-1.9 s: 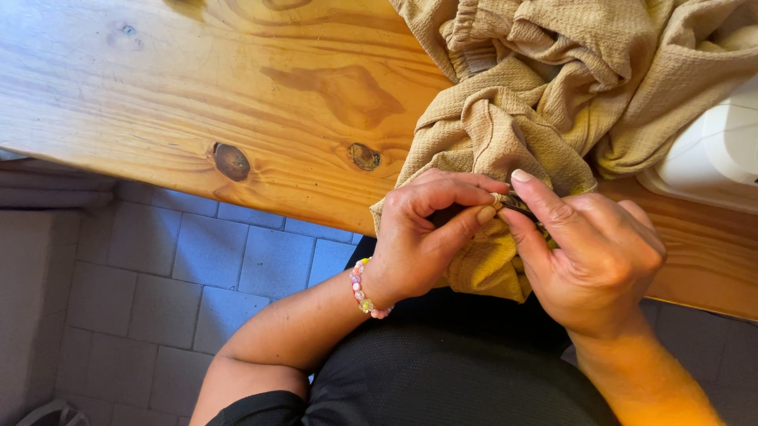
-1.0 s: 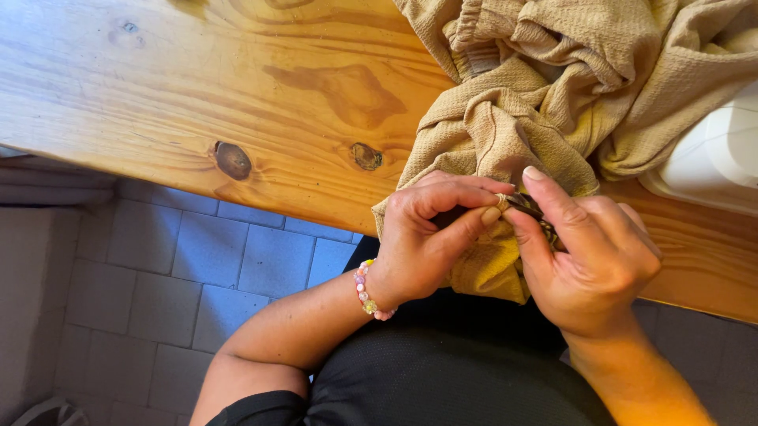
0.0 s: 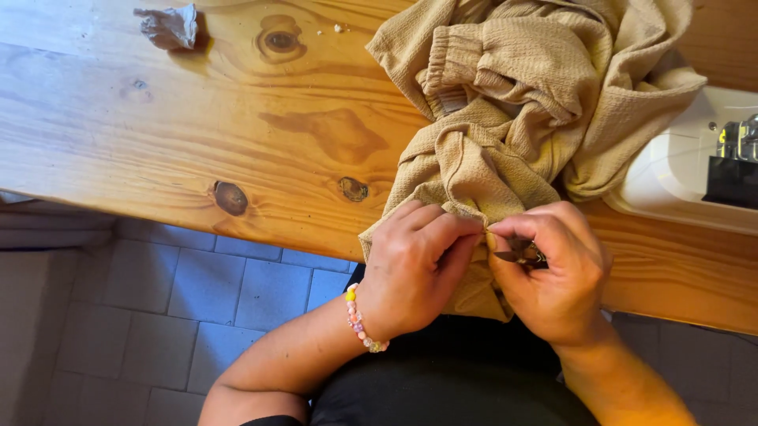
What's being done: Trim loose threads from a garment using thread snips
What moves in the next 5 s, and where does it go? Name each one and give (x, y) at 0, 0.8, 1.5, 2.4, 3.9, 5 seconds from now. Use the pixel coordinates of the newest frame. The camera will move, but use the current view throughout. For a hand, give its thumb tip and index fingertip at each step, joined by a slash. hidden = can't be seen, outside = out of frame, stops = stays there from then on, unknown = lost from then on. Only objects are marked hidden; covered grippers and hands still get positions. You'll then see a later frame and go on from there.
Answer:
tan crinkled garment: (516, 142) (518, 142) (496, 144) (497, 140) (496, 139) (483, 155)
dark metal thread snips: (525, 252) (530, 247) (520, 236) (520, 216) (488, 234) (488, 224)
left hand: (474, 235)/(477, 232) (484, 241)/(482, 243) (467, 231)/(473, 225) (470, 242)/(469, 243) (456, 235)/(457, 231) (459, 222)/(465, 218)
right hand: (499, 230)/(497, 230) (497, 235)/(497, 234) (485, 227)/(487, 234) (486, 216)/(490, 214) (474, 229)/(481, 200) (473, 220)/(485, 189)

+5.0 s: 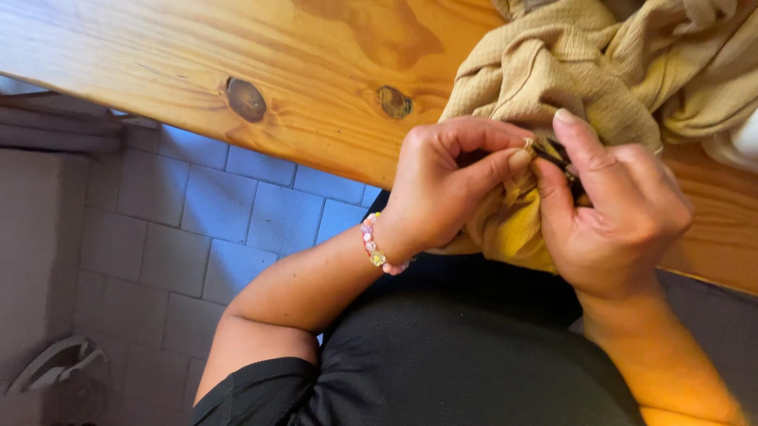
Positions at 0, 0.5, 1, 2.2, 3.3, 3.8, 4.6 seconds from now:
tan crinkled garment: (580, 69) (577, 84) (580, 90) (582, 83) (587, 84) (587, 83) (585, 78)
dark metal thread snips: (561, 162) (561, 159) (565, 162) (564, 160) (603, 157) (601, 154) (604, 170)
left hand: (528, 155)/(534, 152) (528, 154)/(535, 146) (527, 151)/(534, 146) (529, 154)/(533, 146) (536, 160)/(532, 158) (543, 166)/(542, 163) (530, 151)/(528, 150)
right hand: (543, 156)/(567, 117) (543, 154)/(568, 119) (541, 149)/(571, 113) (544, 154)/(573, 107) (556, 141)/(561, 155) (550, 136)/(557, 147) (560, 152)/(586, 105)

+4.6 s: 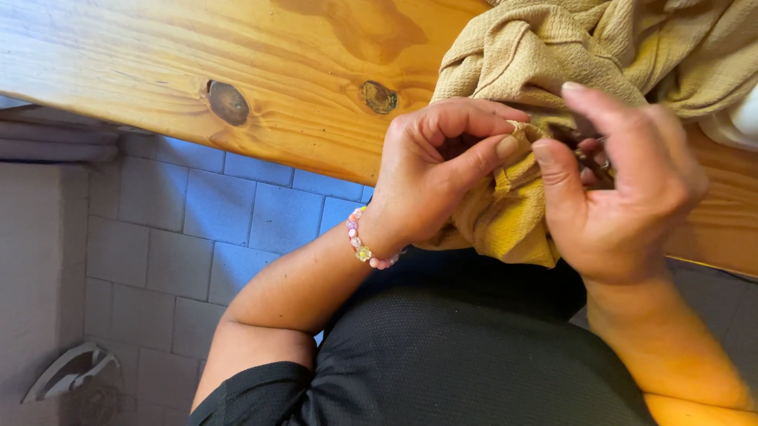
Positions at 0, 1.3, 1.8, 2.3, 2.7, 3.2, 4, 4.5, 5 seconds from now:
dark metal thread snips: (592, 160) (554, 154) (554, 153) (556, 151) (555, 145) (552, 139) (596, 149) (602, 133) (561, 150)
left hand: (515, 144)/(514, 143) (515, 145)/(516, 144) (517, 146)/(517, 141) (519, 147)/(521, 141) (519, 147)/(520, 139) (521, 147)/(521, 140) (531, 147)/(520, 144) (534, 154)/(531, 152) (521, 141)/(523, 139)
right hand: (545, 143)/(572, 92) (528, 139)/(559, 94) (529, 139)/(560, 96) (530, 141)/(560, 94) (535, 145)/(567, 91) (533, 137)/(566, 85) (548, 129)/(545, 136) (542, 122)/(570, 121) (538, 143)/(566, 92)

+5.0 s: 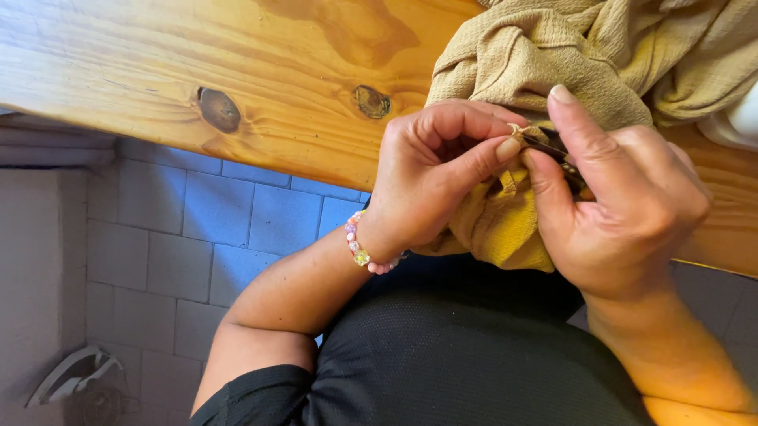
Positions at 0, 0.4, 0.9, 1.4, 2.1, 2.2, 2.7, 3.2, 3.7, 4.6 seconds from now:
dark metal thread snips: (557, 154) (555, 153) (553, 150) (608, 140) (598, 156) (599, 158) (584, 141) (560, 153) (555, 151) (554, 152)
left hand: (515, 147)/(517, 143) (518, 149)/(517, 147) (521, 152)/(519, 150) (523, 152)/(517, 154) (532, 158)/(521, 140) (525, 145)/(523, 141) (528, 163)/(531, 158) (516, 146)/(517, 139) (517, 149)/(517, 141) (519, 150)/(521, 146)
right hand: (533, 147)/(561, 95) (532, 142)/(560, 96) (535, 145)/(562, 94) (573, 130)/(585, 90) (548, 135)/(548, 137) (549, 134)/(550, 140) (537, 131)/(561, 123) (536, 148)/(569, 91) (533, 141)/(562, 92) (532, 143)/(563, 95)

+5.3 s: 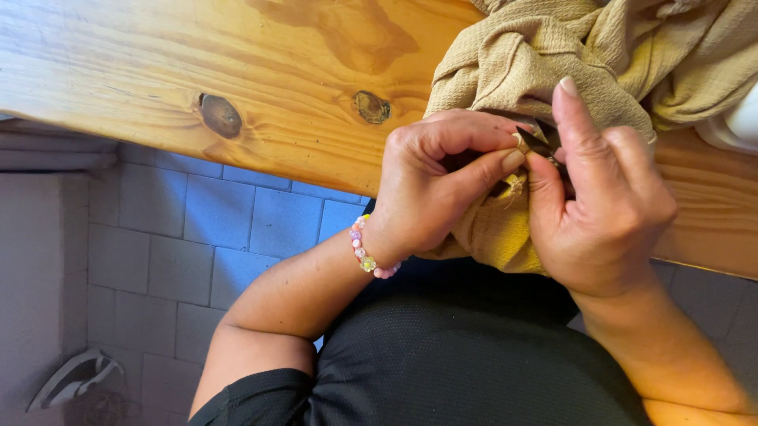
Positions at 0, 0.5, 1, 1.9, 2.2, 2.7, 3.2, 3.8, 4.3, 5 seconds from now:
dark metal thread snips: (547, 144) (580, 153) (594, 157) (561, 161) (557, 157) (554, 151) (593, 151) (602, 149) (601, 147) (558, 156)
right hand: (537, 150)/(572, 88) (531, 139)/(531, 142) (545, 139)/(548, 149) (533, 150)/(566, 98) (532, 147)/(563, 98) (536, 147)/(567, 93) (545, 135)/(543, 133) (558, 132)/(561, 140) (551, 125)/(564, 123) (536, 148)/(560, 96)

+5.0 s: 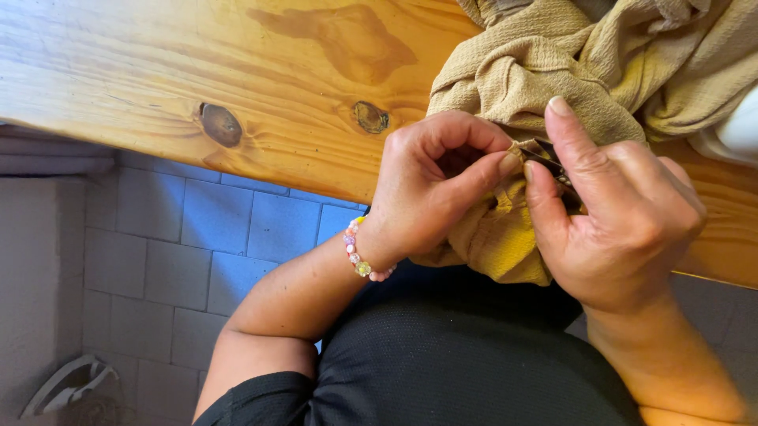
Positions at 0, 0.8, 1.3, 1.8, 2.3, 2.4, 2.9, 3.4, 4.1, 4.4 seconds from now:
dark metal thread snips: (553, 166) (545, 158) (585, 167) (595, 165) (592, 145) (588, 155) (540, 156) (538, 155) (530, 151) (587, 165)
right hand: (532, 158)/(555, 108) (535, 162)/(563, 103) (533, 145)/(530, 145) (542, 144)/(545, 151) (532, 142)/(579, 90) (542, 158)/(609, 73) (526, 151)/(548, 105) (529, 149)/(547, 106) (526, 155)/(549, 107) (546, 146)/(583, 80)

